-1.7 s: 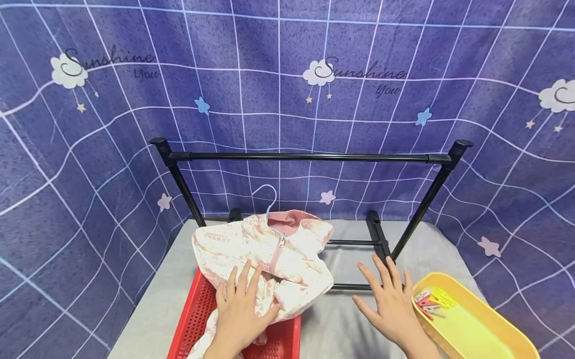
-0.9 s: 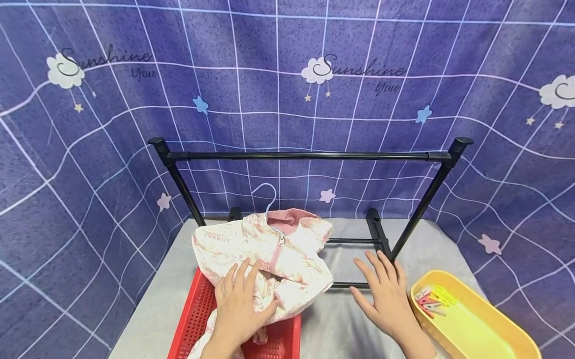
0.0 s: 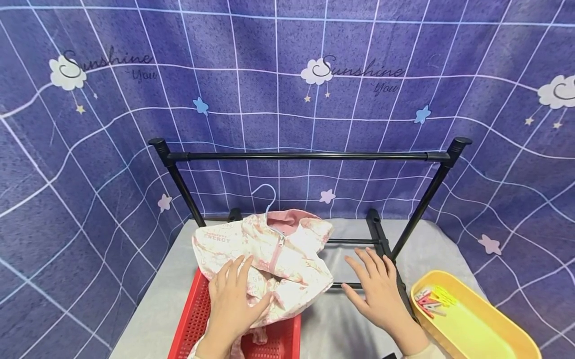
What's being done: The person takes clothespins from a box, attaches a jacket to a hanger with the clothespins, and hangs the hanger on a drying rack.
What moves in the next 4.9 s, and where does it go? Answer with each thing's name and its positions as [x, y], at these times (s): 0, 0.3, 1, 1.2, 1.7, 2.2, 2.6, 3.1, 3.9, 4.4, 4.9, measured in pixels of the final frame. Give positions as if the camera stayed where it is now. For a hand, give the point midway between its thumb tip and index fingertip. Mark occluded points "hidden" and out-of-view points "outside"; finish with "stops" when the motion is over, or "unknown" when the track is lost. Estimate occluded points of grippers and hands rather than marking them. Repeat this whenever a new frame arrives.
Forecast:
left hand: [255, 276] [252, 274] [247, 274] [247, 273] [247, 271] [246, 265] [244, 262] [242, 258] [231, 249] [225, 245] [219, 243]
right hand: [338, 271] [334, 272] [332, 268] [331, 266] [330, 263] [328, 260] [325, 258] [321, 257] [322, 259] [321, 262] [321, 265]

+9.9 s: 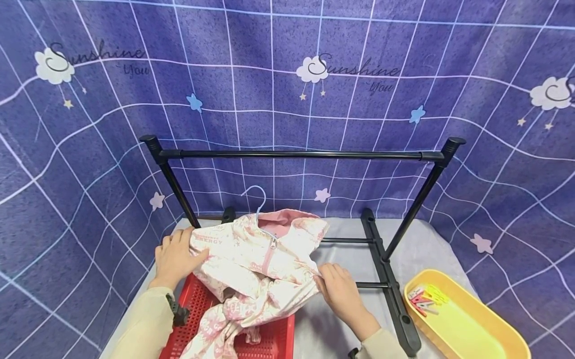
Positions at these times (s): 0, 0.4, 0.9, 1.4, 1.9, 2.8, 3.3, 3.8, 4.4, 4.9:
left hand: [194, 239] [194, 240] [193, 243] [190, 242] [189, 241] [181, 245] [178, 244] [175, 243] [173, 245] [169, 247]
right hand: [311, 274] [312, 274] [313, 276] [313, 274] [313, 271] [316, 267] stops

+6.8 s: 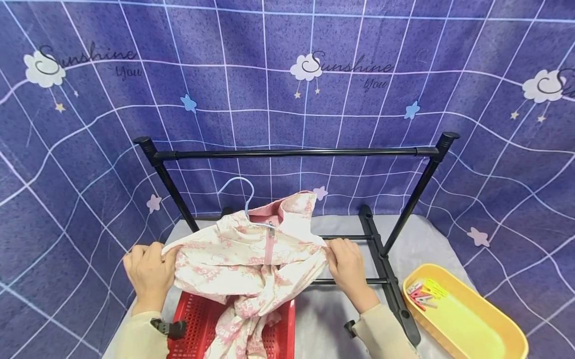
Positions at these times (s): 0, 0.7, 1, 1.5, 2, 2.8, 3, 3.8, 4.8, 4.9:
right hand: [320, 246] [322, 249] [322, 250] [320, 251] [321, 252] [333, 250] [339, 249] [352, 246] [367, 244] [368, 244]

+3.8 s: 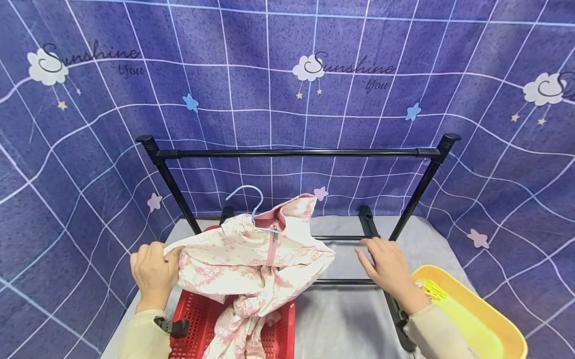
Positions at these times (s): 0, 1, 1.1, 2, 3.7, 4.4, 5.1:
right hand: [353, 246] [367, 245] [369, 245] [380, 246] [398, 249] [402, 252] [404, 259]

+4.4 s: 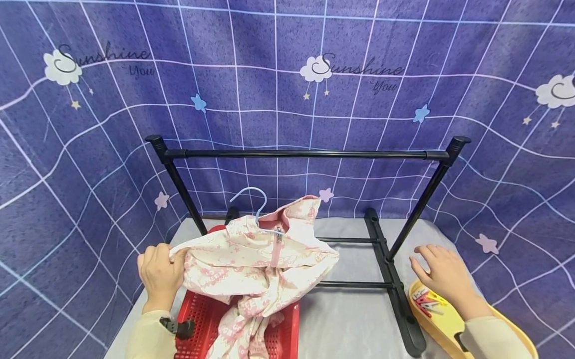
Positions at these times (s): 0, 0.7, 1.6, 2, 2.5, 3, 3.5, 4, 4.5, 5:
right hand: [408, 255] [410, 263] [419, 274] [420, 278] [425, 287] [428, 295] [425, 302] [427, 306] stops

